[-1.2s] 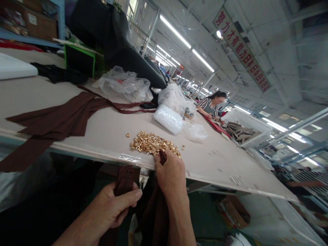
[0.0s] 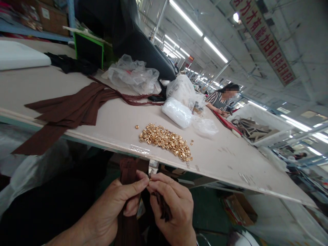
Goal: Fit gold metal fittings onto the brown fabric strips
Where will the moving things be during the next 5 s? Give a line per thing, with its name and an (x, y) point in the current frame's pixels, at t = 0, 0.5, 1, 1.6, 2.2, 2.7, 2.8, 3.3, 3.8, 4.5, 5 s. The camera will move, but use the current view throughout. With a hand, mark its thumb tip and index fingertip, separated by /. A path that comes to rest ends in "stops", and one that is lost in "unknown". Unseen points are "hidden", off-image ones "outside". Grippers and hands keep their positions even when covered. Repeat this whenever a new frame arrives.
bunch of plain brown fabric strips: (129, 172) (132, 190) (130, 171) (133, 173) (131, 181) (130, 178) (131, 179) (131, 167) (133, 164) (133, 161) (131, 163)
bunch of brown strips with gold fittings: (160, 212) (156, 222) (155, 223) (155, 224) (156, 229) (166, 219) (156, 230) (161, 225) (160, 220) stops
gold metal fitting: (149, 178) (153, 177) (149, 174) (150, 170) (153, 171) stops
left hand: (154, 177)/(145, 190) (141, 165)/(147, 186) (152, 174)/(146, 188) (153, 177)/(147, 194) (153, 183)/(149, 194) (147, 181)/(141, 193) (151, 185)/(145, 192) (152, 177)/(145, 190) (156, 178)/(149, 190) (157, 171)/(149, 185) (153, 175)/(136, 189)
right hand: (156, 191)/(145, 188) (153, 181)/(151, 182) (150, 178)/(147, 172) (154, 177)/(149, 168) (152, 188)/(149, 191) (151, 198)/(147, 201) (152, 188)/(151, 190) (159, 180)/(156, 195) (155, 179)/(151, 191) (156, 171)/(152, 187) (155, 176)/(152, 189)

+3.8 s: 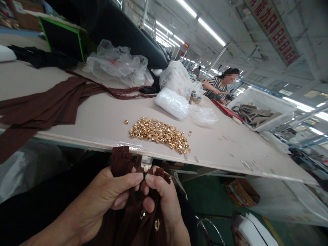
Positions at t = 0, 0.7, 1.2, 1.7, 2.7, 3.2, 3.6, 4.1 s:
bunch of plain brown fabric strips: (121, 163) (123, 160) (119, 162) (118, 163) (120, 164) (121, 162) (123, 166) (125, 171)
bunch of brown strips with gold fittings: (154, 220) (151, 219) (152, 220) (153, 220) (158, 215) (159, 204) (163, 200) (159, 196)
left hand: (147, 176)/(142, 189) (149, 168)/(142, 183) (144, 173)/(128, 189) (142, 175)/(127, 190) (142, 165)/(131, 191) (145, 165)/(138, 179) unknown
right hand: (147, 177)/(145, 189) (148, 169)/(145, 185) (147, 174)/(145, 187) (147, 175)/(146, 188) (146, 165)/(149, 177) (160, 134)/(163, 147) (153, 152)/(159, 159) (155, 140)/(154, 143)

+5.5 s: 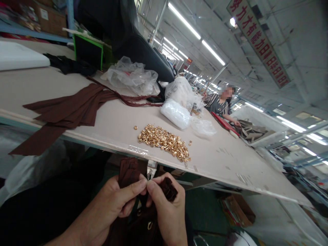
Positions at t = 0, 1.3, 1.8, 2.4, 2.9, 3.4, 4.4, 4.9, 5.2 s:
bunch of plain brown fabric strips: (131, 173) (129, 192) (127, 176) (125, 169) (127, 166) (129, 165) (137, 163) (136, 172) (134, 170)
bunch of brown strips with gold fittings: (150, 222) (150, 233) (149, 232) (156, 226) (156, 221) (156, 218) (160, 208) (166, 206) (159, 202)
gold metal fitting: (149, 180) (152, 172) (152, 172) (152, 172) (152, 172) (152, 172) (153, 172) hidden hidden
left hand: (150, 177)/(143, 194) (150, 183)/(143, 199) (146, 180)/(140, 194) (149, 175)/(140, 190) (153, 176)/(140, 188) (154, 175)/(142, 187) (157, 164)/(147, 181) (156, 180)/(143, 195) (151, 175)/(141, 185)
right hand: (149, 180)/(149, 190) (148, 188)/(145, 195) (148, 192)/(146, 197) (156, 180)/(152, 195) (153, 180)/(153, 191) (153, 176)/(150, 189) (163, 148)/(165, 161) (161, 160)/(166, 162) (154, 143)/(155, 147)

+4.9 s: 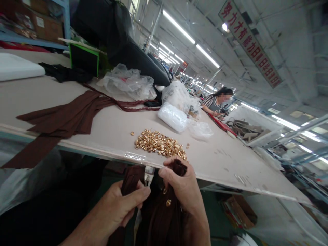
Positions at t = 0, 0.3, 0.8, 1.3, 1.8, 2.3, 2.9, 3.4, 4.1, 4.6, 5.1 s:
bunch of plain brown fabric strips: (133, 180) (131, 178) (129, 177) (129, 178) (122, 194) (122, 181) (123, 199) (122, 185) (122, 179) (126, 176) (128, 174)
bunch of brown strips with gold fittings: (164, 213) (157, 209) (159, 211) (155, 226) (156, 226) (154, 224) (148, 242) (154, 237) (157, 235) (155, 231) (154, 228)
gold metal fitting: hidden hidden hidden (144, 187) (146, 186) (147, 180) stops
left hand: (153, 187)/(141, 203) (148, 182)/(138, 193) (144, 184)/(138, 198) (139, 182)/(141, 195) (129, 169)/(140, 191) (140, 179)/(138, 194) (147, 193)/(139, 210) (144, 188)/(128, 213) (145, 186)/(138, 197) (148, 187)/(138, 200) (150, 187)/(140, 198)
right hand: (158, 166)/(163, 168) (151, 148)/(152, 152) (152, 160)/(153, 166) (146, 192)/(141, 199) (151, 196)/(143, 199) (148, 182)/(148, 188) (145, 200)/(143, 204) (141, 215)/(136, 220) (156, 189)/(151, 202) (151, 187)/(151, 198) (151, 184)/(148, 197)

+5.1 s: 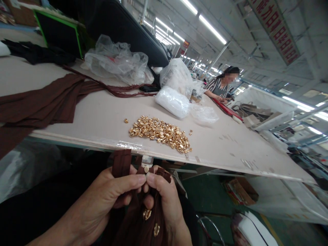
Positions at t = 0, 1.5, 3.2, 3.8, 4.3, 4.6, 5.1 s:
bunch of plain brown fabric strips: (121, 165) (131, 162) (123, 170) (115, 202) (125, 201) (111, 173) (120, 179)
bunch of brown strips with gold fittings: (153, 222) (158, 212) (168, 234) (148, 228) (149, 245) stops
gold metal fitting: (146, 169) (154, 193) hidden hidden hidden hidden hidden
left hand: (147, 178)/(138, 190) (159, 165)/(152, 169) (145, 178)/(138, 183) (132, 167)/(140, 189) (129, 172)/(138, 222) (134, 168)/(131, 189) (142, 182)/(138, 190)
right hand: (148, 174)/(147, 189) (151, 146)/(154, 159) (151, 175)/(157, 163) (142, 168)/(151, 162) (130, 199)/(136, 196) (139, 194)/(143, 195) (145, 194)/(142, 200)

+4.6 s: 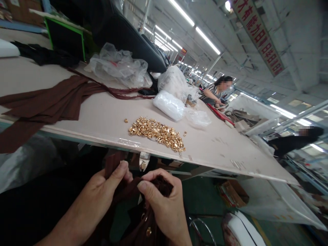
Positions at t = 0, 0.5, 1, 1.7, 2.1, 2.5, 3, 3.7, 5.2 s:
bunch of plain brown fabric strips: (113, 166) (121, 171) (118, 163) (122, 158) (122, 157) (122, 160) (130, 155) (129, 169) (120, 167)
bunch of brown strips with gold fittings: (147, 226) (146, 225) (152, 217) (152, 212) (149, 209) (149, 209) (156, 199) (158, 190) (145, 205)
left hand: (134, 162)/(130, 181) (141, 174)/(136, 183) (142, 170)/(132, 186) (147, 168)/(138, 183) (147, 166)/(138, 178) (144, 165)/(137, 176) (153, 155)/(144, 169) (152, 177)/(144, 185) (140, 172)/(133, 182)
right hand: (138, 184)/(141, 185) (143, 184)/(141, 189) (148, 175)/(144, 186) (144, 173)/(147, 182) (146, 166)/(147, 178) (147, 162)/(147, 175) (159, 140)/(158, 151) (155, 152)/(158, 163) (143, 161)/(150, 160)

